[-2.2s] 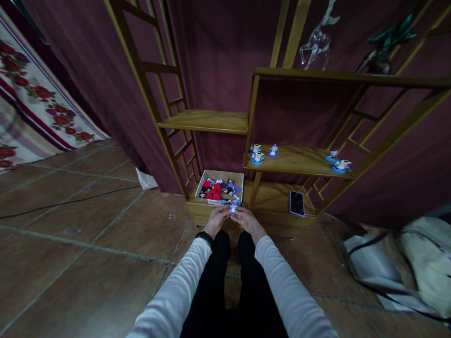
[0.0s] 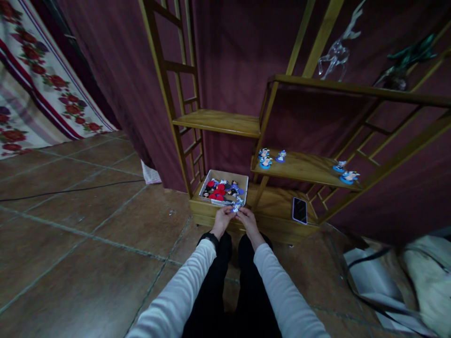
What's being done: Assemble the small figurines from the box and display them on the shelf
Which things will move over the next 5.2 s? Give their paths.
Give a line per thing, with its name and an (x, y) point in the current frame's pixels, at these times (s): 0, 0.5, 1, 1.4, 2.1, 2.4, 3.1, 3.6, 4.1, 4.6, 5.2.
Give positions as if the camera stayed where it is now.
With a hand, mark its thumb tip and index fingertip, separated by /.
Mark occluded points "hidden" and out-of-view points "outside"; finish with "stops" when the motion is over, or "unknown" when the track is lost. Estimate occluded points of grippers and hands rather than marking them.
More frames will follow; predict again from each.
small white figurine with purple base: (235, 208) (238, 210) (236, 209) (234, 209) (233, 209) (233, 208) (236, 208) (236, 211) (236, 209) (238, 210) (243, 215)
right hand: (237, 212)/(238, 210) (237, 212)/(238, 210) (235, 213)/(236, 210) (237, 213)/(236, 209) (238, 213)/(236, 211) (238, 212)/(236, 209) (238, 211)/(238, 209) (237, 212)/(238, 210) (237, 212)/(238, 210) (241, 214)/(241, 208) (245, 217)/(245, 210)

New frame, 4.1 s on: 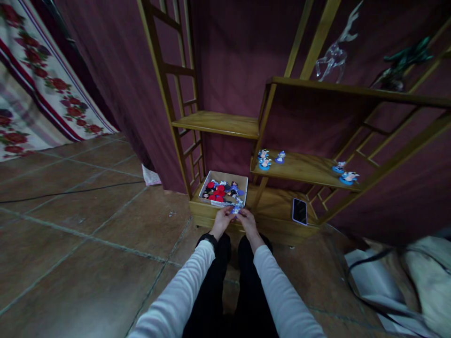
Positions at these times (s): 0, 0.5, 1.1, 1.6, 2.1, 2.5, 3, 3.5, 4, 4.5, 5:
small white figurine with purple base: (235, 210) (238, 211) (242, 216) (243, 221) (243, 222) (242, 222) (233, 223) (236, 223) (237, 224) stops
left hand: (237, 215)/(235, 209) (235, 216)/(237, 206) (236, 219)/(243, 209) (235, 223)/(243, 213) (236, 223)/(244, 215) (237, 225)/(245, 217) (232, 227)/(233, 216) (236, 225)/(233, 220) (237, 227)/(233, 226) (246, 227)/(239, 224) (243, 228)/(237, 225)
right hand: (236, 213)/(237, 212) (240, 216)/(240, 209) (245, 218)/(244, 212) (246, 218)/(244, 215) (246, 218)/(245, 216) (245, 219)/(246, 217) (240, 222)/(238, 220) (241, 229)/(238, 223) (239, 231)/(238, 225) (246, 232)/(243, 225) (244, 231)/(241, 225)

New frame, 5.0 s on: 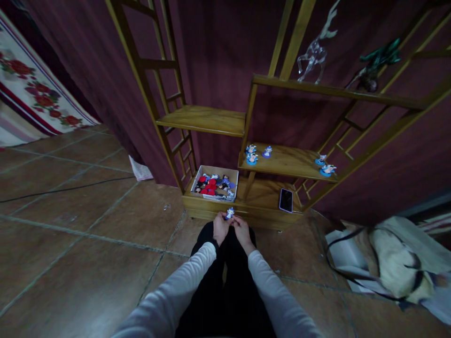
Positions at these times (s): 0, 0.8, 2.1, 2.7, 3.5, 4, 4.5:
left hand: (232, 220)/(227, 218) (230, 214)/(226, 212) (233, 213)/(228, 211) (234, 213)/(230, 210) (234, 214)/(231, 211) (234, 214)/(229, 209) (233, 217)/(232, 206)
right hand: (234, 223)/(230, 217) (232, 217)/(229, 210) (236, 213)/(233, 211) (237, 211)/(235, 209) (236, 210)/(234, 210) stops

